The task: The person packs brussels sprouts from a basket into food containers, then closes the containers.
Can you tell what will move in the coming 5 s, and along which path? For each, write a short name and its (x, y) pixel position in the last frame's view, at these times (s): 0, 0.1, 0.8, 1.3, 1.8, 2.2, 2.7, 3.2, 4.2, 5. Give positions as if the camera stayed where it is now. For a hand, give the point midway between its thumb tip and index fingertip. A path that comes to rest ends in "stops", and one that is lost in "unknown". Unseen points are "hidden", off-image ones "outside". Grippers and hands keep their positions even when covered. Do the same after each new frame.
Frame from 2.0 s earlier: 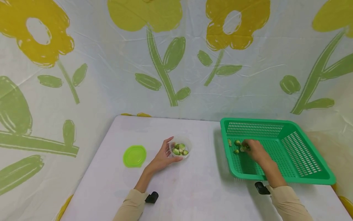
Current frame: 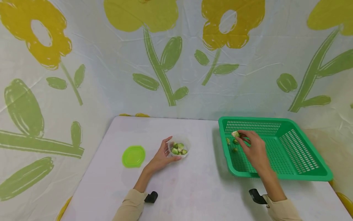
pale green brussels sprout: (236, 134) (234, 133) (220, 133) (205, 133) (193, 136) (185, 140) (179, 142) (176, 143) stops
right hand: (239, 136) (237, 136) (222, 136) (208, 136) (195, 138) (187, 142) (181, 143) (177, 144) (177, 146) (192, 141)

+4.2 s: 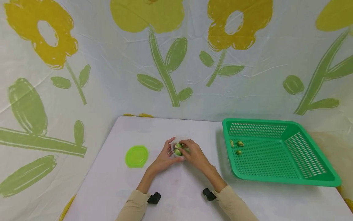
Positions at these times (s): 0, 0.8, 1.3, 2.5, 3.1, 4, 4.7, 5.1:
right hand: (180, 147) (195, 142) (212, 137) (238, 141) (239, 148) (238, 154) stops

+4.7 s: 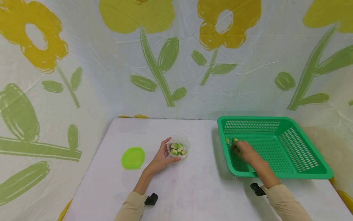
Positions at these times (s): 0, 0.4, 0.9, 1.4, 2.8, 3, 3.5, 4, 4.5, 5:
small green brussels sprout: (234, 149) (235, 145) (235, 139) (232, 133) (198, 134) (195, 135) (187, 141) (183, 146) (180, 148) (179, 148)
right hand: (235, 151) (234, 149) (234, 141) (232, 135) (197, 137) (193, 139) (186, 143) (182, 148) (180, 149) (179, 151)

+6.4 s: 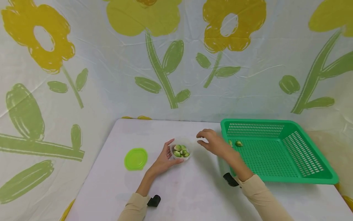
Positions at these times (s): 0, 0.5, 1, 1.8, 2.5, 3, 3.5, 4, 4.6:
leafy brussels sprout piece: (231, 143) (231, 143) (231, 143) (231, 143) (231, 143) (230, 143) (231, 141) (231, 137) (233, 131)
right hand: (198, 142) (209, 135) (221, 129) (232, 131) (233, 140) (231, 143) (229, 142) (231, 137) (233, 132)

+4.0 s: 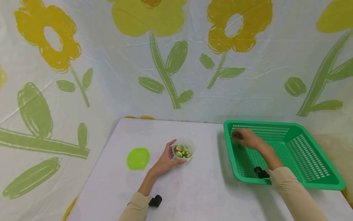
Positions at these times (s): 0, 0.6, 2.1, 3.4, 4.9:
leafy brussels sprout piece: (234, 139) (235, 133) (213, 133) (188, 145) (184, 150)
right hand: (234, 139) (236, 134) (214, 136) (188, 147) (184, 156)

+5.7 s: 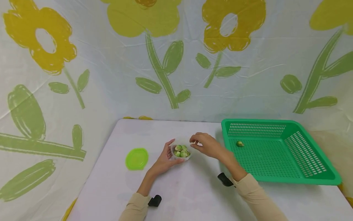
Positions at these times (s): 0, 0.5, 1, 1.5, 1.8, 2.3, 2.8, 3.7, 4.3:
right hand: (191, 146) (199, 138) (211, 131) (223, 130) (229, 130) (235, 134) (237, 141) (239, 145) (239, 143)

